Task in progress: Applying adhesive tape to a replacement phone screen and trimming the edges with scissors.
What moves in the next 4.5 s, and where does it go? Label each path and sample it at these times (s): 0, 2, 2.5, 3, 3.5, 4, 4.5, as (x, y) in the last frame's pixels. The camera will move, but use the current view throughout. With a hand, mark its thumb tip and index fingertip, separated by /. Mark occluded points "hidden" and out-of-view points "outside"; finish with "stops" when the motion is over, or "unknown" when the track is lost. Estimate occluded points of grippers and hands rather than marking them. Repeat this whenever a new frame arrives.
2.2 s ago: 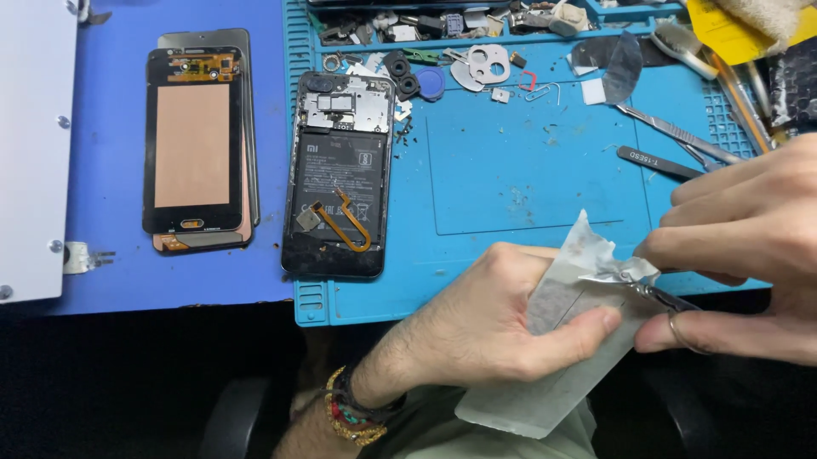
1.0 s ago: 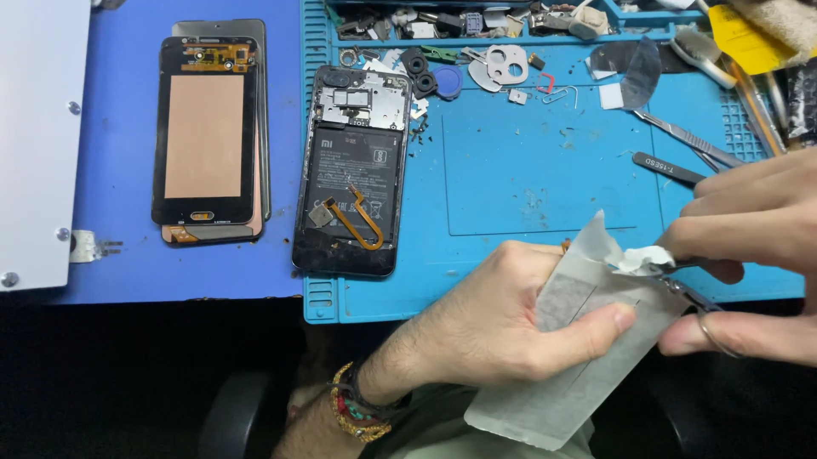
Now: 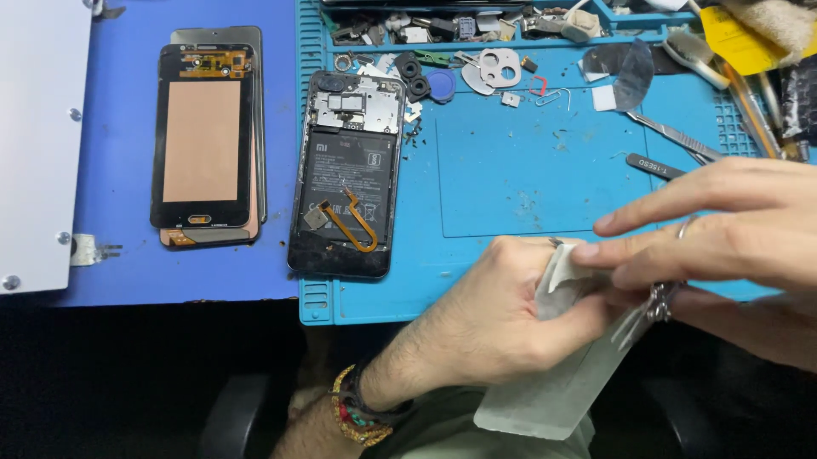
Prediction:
white tape-covered replacement phone screen: (564, 347) outside (776, 419) (679, 296) (672, 231) (648, 228) (636, 256)
small metal scissors: (657, 300) hidden hidden hidden outside (762, 213) (707, 228)
crumpled strip of white tape: (568, 261) outside outside (720, 327) (701, 132) (683, 145) (690, 170)
left hand: (619, 299)/(595, 317) outside (757, 440)/(717, 381) (715, 317)/(699, 223) (703, 220)/(640, 142) (673, 209)/(616, 153) (683, 239)/(642, 187)

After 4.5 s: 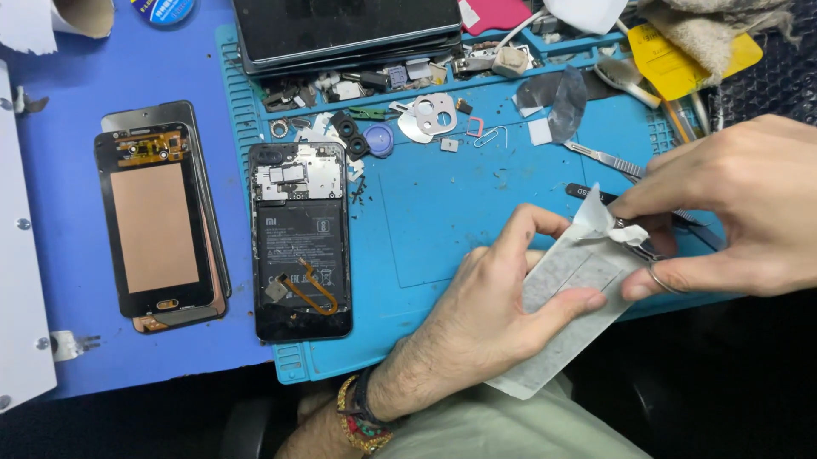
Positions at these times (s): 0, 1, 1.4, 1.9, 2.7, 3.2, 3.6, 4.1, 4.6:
white tape-covered replacement phone screen: (562, 310) (557, 307) (558, 312) (561, 323) (530, 278) (501, 279) stops
small metal scissors: (642, 250) (640, 246) (663, 238) (669, 241) (705, 219) (615, 275) (600, 278) (687, 140) (675, 173)
crumpled strip of white tape: (605, 224) (601, 218) (624, 217) (634, 227) (704, 192) (595, 268) (602, 282) (510, 328) hidden
left hand: (600, 296)/(566, 238) (589, 292)/(580, 242) (593, 299)/(580, 248) (598, 316)/(588, 284) (561, 260)/(529, 166) (640, 337)/(570, 222) (588, 279)/(569, 303) (488, 318)/(511, 316) (556, 405)/(555, 374)
right hand: (624, 290)/(622, 248) (619, 291)/(668, 259) (645, 288)/(620, 228) (667, 291)/(621, 228) (694, 263)/(708, 203) (621, 300)/(622, 250) (612, 310)/(640, 251) (704, 166)/(694, 103) (566, 363)/(562, 298)

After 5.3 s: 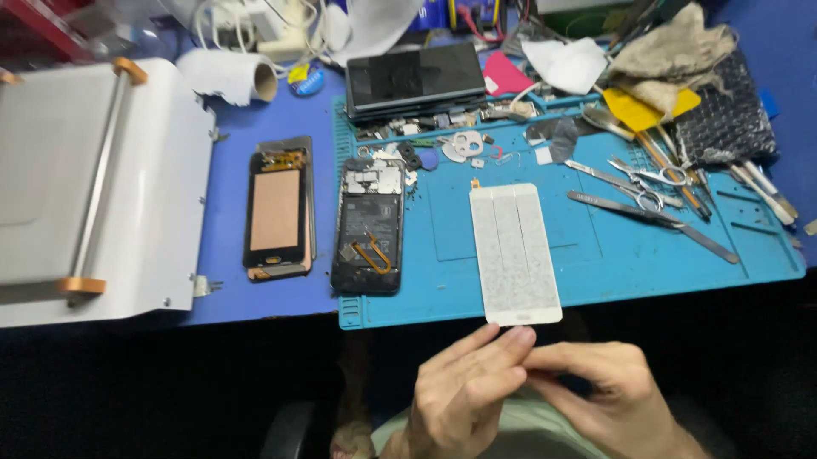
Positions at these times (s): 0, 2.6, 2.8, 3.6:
right hand: (525, 379)/(519, 363) outside outside (749, 295)/(743, 284)

